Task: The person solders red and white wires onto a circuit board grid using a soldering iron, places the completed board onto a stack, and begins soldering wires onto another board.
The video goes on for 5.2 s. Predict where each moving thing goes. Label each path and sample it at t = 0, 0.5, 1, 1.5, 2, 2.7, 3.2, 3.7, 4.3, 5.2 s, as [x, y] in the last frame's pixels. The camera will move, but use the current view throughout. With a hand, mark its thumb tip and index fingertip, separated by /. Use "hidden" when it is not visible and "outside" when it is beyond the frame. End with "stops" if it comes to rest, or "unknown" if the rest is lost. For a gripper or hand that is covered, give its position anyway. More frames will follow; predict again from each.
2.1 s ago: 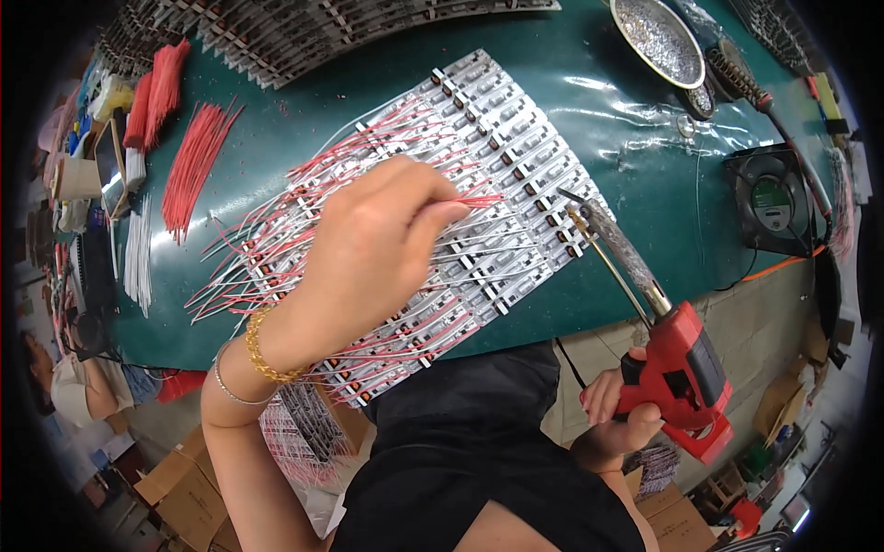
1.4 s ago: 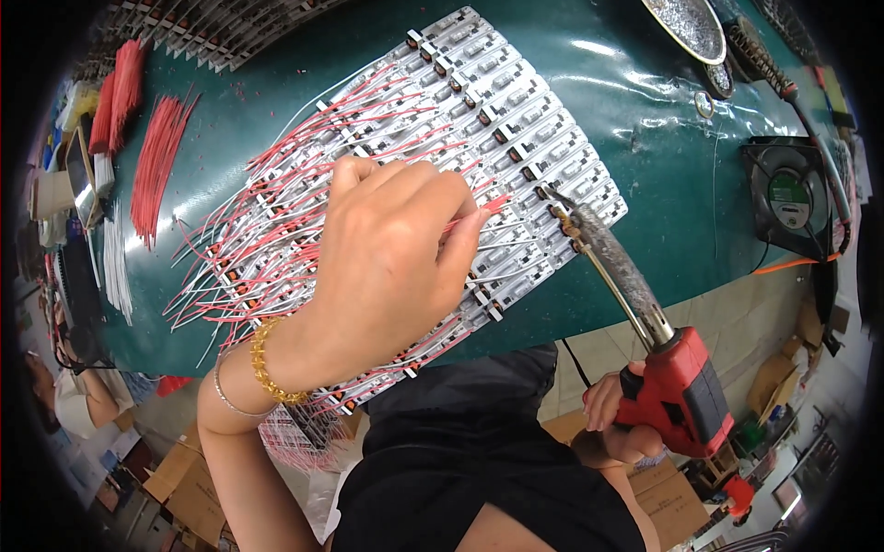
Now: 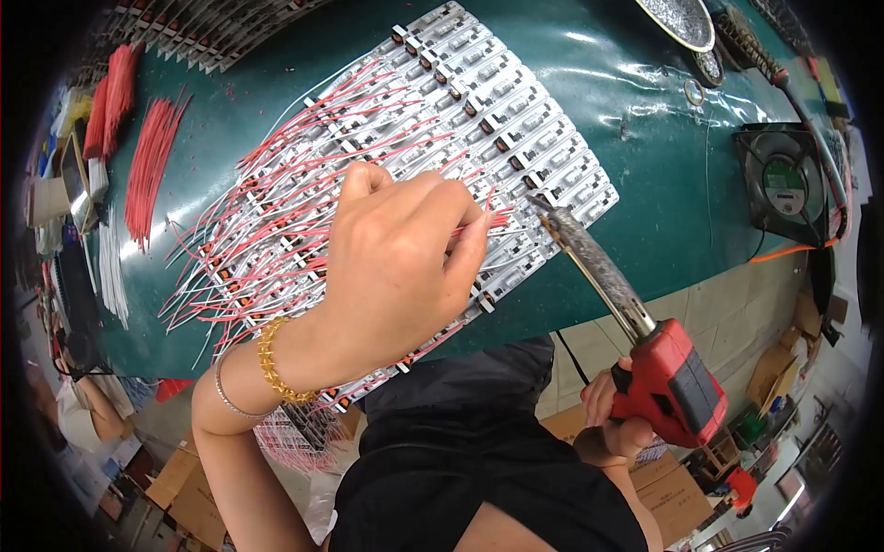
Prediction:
red soldering gun: [655, 348] [648, 350] [643, 347] [657, 351] [669, 360] [663, 365] [653, 354] [658, 355] [652, 367] [665, 373]
small bunch of red wires: [486, 221] [486, 222] [490, 220] [480, 221] [503, 238] [505, 235] [502, 234] [501, 229] [506, 280] [510, 260]
left hand: [473, 221]/[456, 236] [471, 218]/[459, 231] [473, 218]/[461, 231] [478, 218]/[469, 226] [491, 236]/[487, 240] [490, 225]/[487, 233] [492, 226]/[487, 230] [501, 230]/[494, 228] [507, 244]/[498, 249] [500, 258]/[508, 251]
right hand: [642, 446]/[616, 349] [625, 442]/[601, 391] [622, 428]/[595, 390] [639, 449]/[615, 370] [652, 453]/[630, 347] [643, 459]/[620, 369] [635, 445]/[621, 353] [642, 446]/[625, 349] [640, 454]/[601, 428] [648, 458]/[627, 365]

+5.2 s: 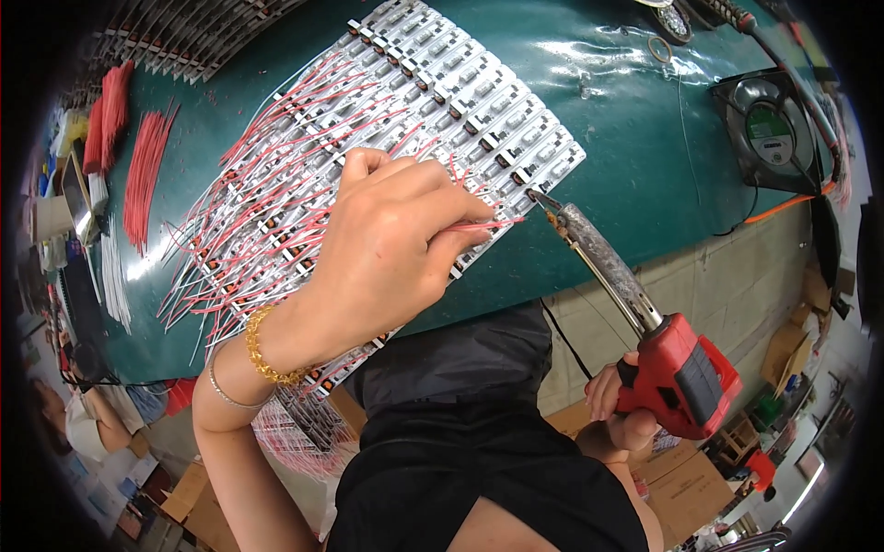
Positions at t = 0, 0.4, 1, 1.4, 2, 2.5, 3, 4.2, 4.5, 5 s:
red soldering gun: [663, 341] [666, 352] [653, 346] [654, 341] hidden hidden hidden [752, 212] [536, 316] [641, 360]
circuit board grid with red and white wires: [378, 179] [378, 179] [378, 179] [378, 179] [373, 187] [269, 322] [268, 410] [258, 421] stops
small bunch of red wires: [477, 226] [491, 243] [491, 251] [474, 211] hidden hidden hidden [214, 241] [242, 208] [276, 248]
left hand: [467, 227]/[472, 217] [483, 235]/[481, 234] [479, 234]/[475, 234] [454, 213]/[447, 224] [358, 370]/[369, 369] [274, 458]/[255, 448] [312, 471]/[303, 467] [226, 229]/[223, 230] [249, 206]/[239, 204] [288, 246]/[272, 245]
right hand: [650, 435]/[621, 337] [653, 441]/[625, 343] [634, 433]/[612, 359] [646, 433]/[615, 363] unknown

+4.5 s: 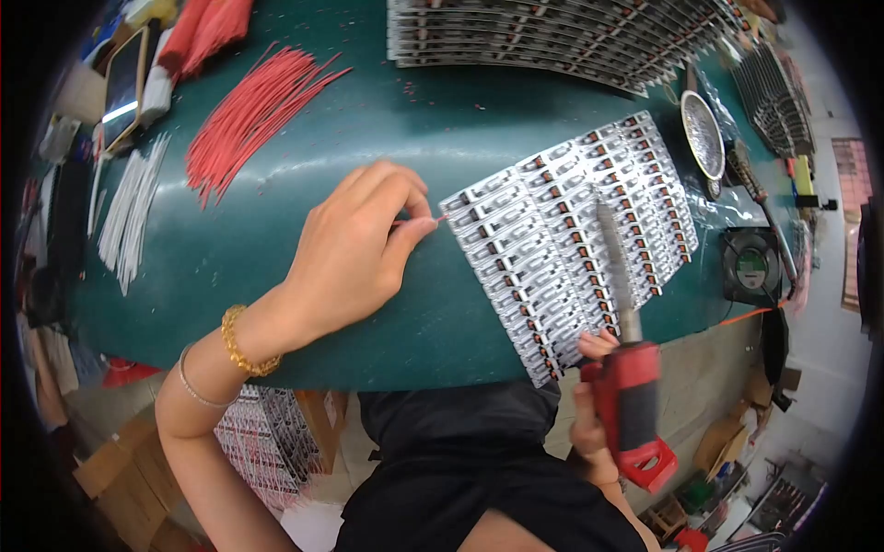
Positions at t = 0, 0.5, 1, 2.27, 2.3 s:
red soldering gun: [631, 366] [690, 387] [614, 388] [679, 379] [698, 375]
small bunch of red wires: [410, 222] [443, 277] [435, 280] stops
left hand: [419, 224]/[410, 217] [452, 279]/[449, 274] [443, 276]/[442, 271] [449, 269]/[448, 264] [450, 270]/[450, 265]
right hand: [579, 381]/[595, 346] [627, 401]/[649, 361] [587, 443]/[571, 443] [641, 439]/[639, 372] [657, 433]/[662, 367]

